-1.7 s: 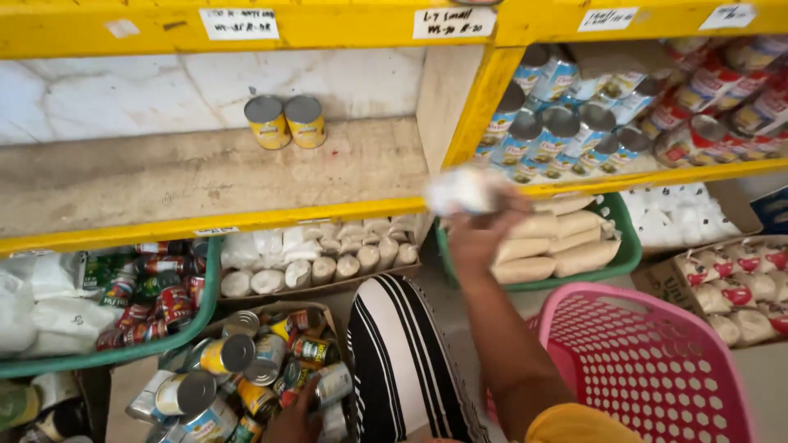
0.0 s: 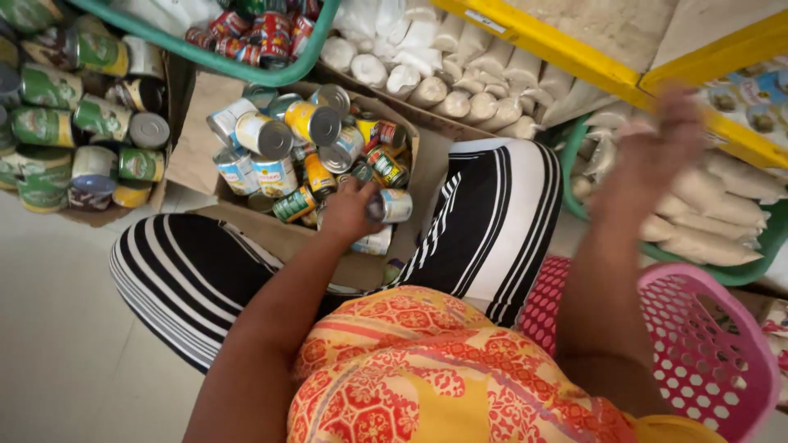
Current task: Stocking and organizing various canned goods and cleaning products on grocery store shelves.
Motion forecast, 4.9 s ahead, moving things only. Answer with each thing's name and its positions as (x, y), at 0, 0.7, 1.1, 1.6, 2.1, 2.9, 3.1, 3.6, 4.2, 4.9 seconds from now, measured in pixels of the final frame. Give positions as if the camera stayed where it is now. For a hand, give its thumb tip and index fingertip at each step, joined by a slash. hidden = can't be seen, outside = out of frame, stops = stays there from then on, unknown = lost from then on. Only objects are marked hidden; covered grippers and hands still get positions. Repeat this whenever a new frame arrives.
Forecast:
blue-label can: (392, 206) (457, 226) (768, 161) outside outside outside stops
blue-label can: (372, 240) hidden hidden hidden hidden (432, 165) (457, 161) (477, 168) (775, 152) outside
left hand: (380, 228)/(377, 188) (407, 248)/(406, 188) (378, 255)/(386, 226) (367, 238)/(379, 221) (365, 234)/(371, 211) (436, 176)/(432, 135) (465, 175)/(454, 135) (462, 186)/(454, 132) (430, 191)/(428, 148) (365, 205)/(364, 189)
right hand: (644, 126)/(673, 102) (452, 271)/(441, 182) (741, 195)/(740, 134) outside outside (534, 188)/(550, 146) (455, 217)/(481, 143) (499, 211)/(548, 121) (735, 168)/(780, 164) outside

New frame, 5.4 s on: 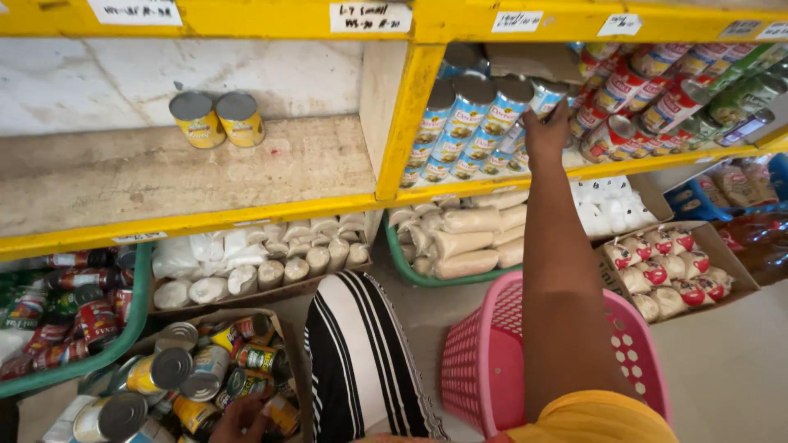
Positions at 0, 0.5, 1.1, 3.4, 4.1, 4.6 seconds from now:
blue-label can: (545, 98) hidden hidden (518, 100) stops
blue-label can: hidden hidden (242, 372) (550, 139) hidden hidden
left hand: (268, 408)/(259, 392) (253, 426)/(244, 399) (242, 381)/(212, 365) (53, 392)/(57, 380) (76, 390)/(67, 391) (24, 440)/(23, 438)
right hand: (524, 110)/(548, 95) (407, 183)/(420, 160) (359, 276)/(351, 254) (530, 145)/(540, 128) (342, 199)/(331, 200) (255, 348)/(241, 332)

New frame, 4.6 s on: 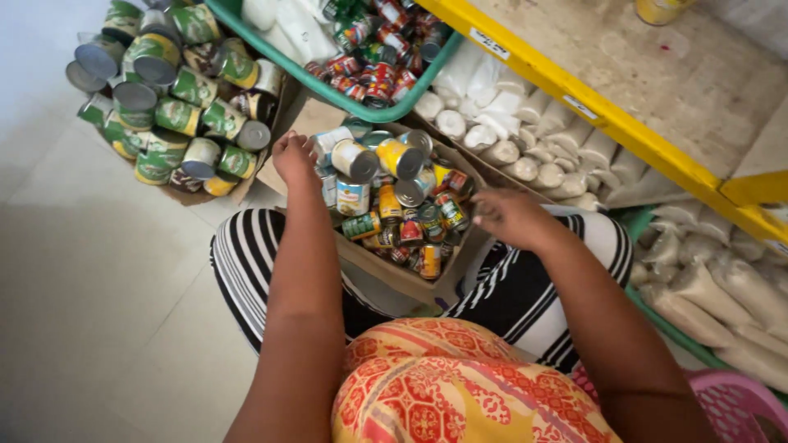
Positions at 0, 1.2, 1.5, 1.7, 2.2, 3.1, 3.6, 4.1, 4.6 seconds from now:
yellow-label can: (355, 160) (378, 148) (436, 171) (448, 149) (481, 127) (463, 140) (720, 83) (707, 70) (722, 53)
left hand: (294, 134)/(293, 132) (379, 146)/(367, 136) (409, 134)/(443, 146) (414, 127)/(437, 116) (444, 167)/(428, 98) (413, 149)/(415, 130) (380, 154)/(371, 135) (369, 142)/(358, 124) (366, 135)/(356, 121)
right hand: (477, 222)/(476, 200) (494, 189)/(496, 171) (467, 201)/(460, 149) (503, 136)/(460, 136) (483, 127)/(471, 103) (448, 155)/(464, 103) (672, 94)/(780, 62) (672, 76)/(757, 60) (692, 71)/(769, 27)

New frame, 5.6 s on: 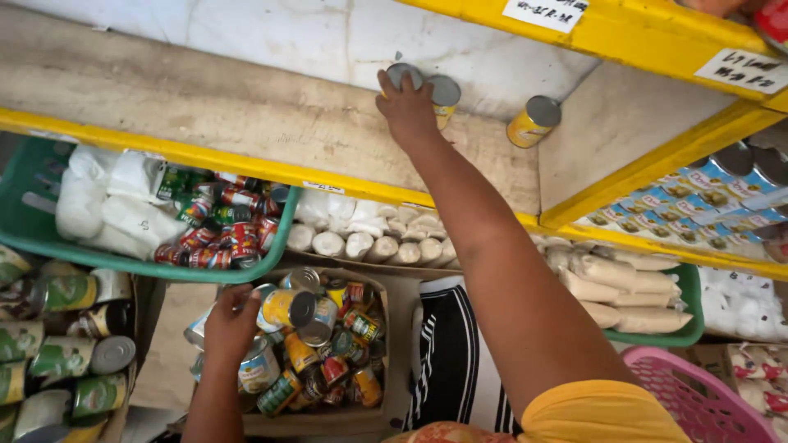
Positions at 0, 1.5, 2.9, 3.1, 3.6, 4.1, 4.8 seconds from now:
yellow-label can: (288, 308) (293, 283) (465, 138) (504, 143) (528, 149) stops
yellow-label can: (403, 84) (462, 102) stops
left hand: (256, 296)/(248, 289) (298, 281)/(273, 268) (325, 349)/(322, 330) (325, 355)/(323, 330) (314, 339)/(310, 340) (318, 331)/(313, 327) (323, 365)/(301, 333)
right hand: (390, 109)/(383, 101) (347, 313)/(332, 299) (449, 148)/(481, 122) (485, 149)/(517, 128) (478, 144)/(480, 134) (471, 145)/(482, 127) (377, 204)/(375, 188)

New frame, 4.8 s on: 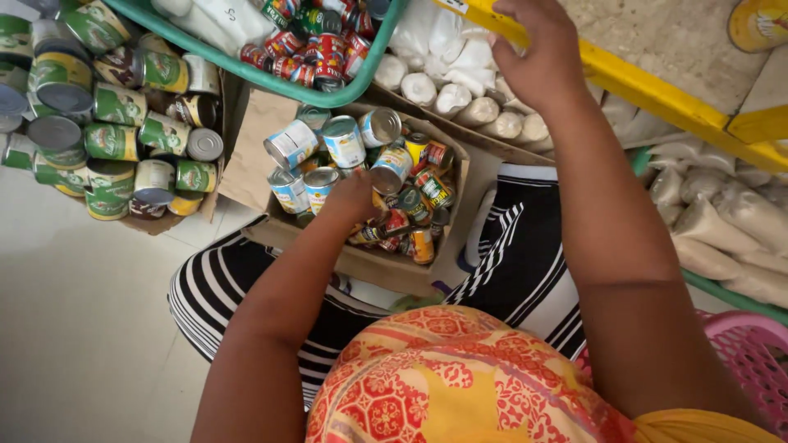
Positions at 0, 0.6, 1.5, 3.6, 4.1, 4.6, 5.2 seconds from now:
blue-label can: (390, 169) (388, 164) (444, 73) outside outside outside outside
blue-label can: (379, 127) (379, 127) (379, 127) hidden hidden hidden (542, 186)
blue-label can: (343, 141) (343, 141) hidden hidden hidden hidden (488, 247)
left hand: (380, 214)/(366, 178) (400, 182)/(368, 158) (368, 100)/(343, 91) unknown
right hand: (497, 39)/(503, 13) (425, 118)/(421, 88) (431, 98)/(439, 53) outside outside outside (563, 248)/(596, 154)

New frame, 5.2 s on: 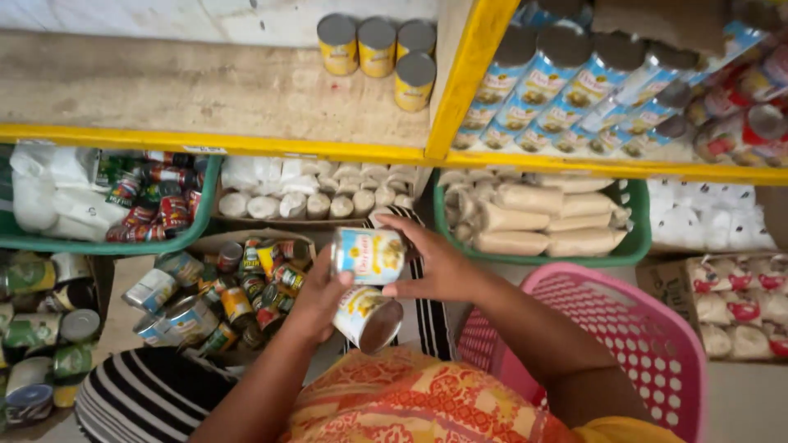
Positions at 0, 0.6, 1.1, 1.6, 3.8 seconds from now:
blue-label can: (371, 255) (680, 133) (705, 60) (713, 50) hidden
blue-label can: (367, 319) hidden hidden (329, 301) (317, 290)
brown cardboard piece: (659, 22) (659, 22) (659, 22) (659, 22) (569, 328)
right hand: (388, 295)/(380, 220) (655, 156)/(690, 139) (669, 80)/(721, 57) (705, 77)/(777, 45) (630, 281)/(640, 243)

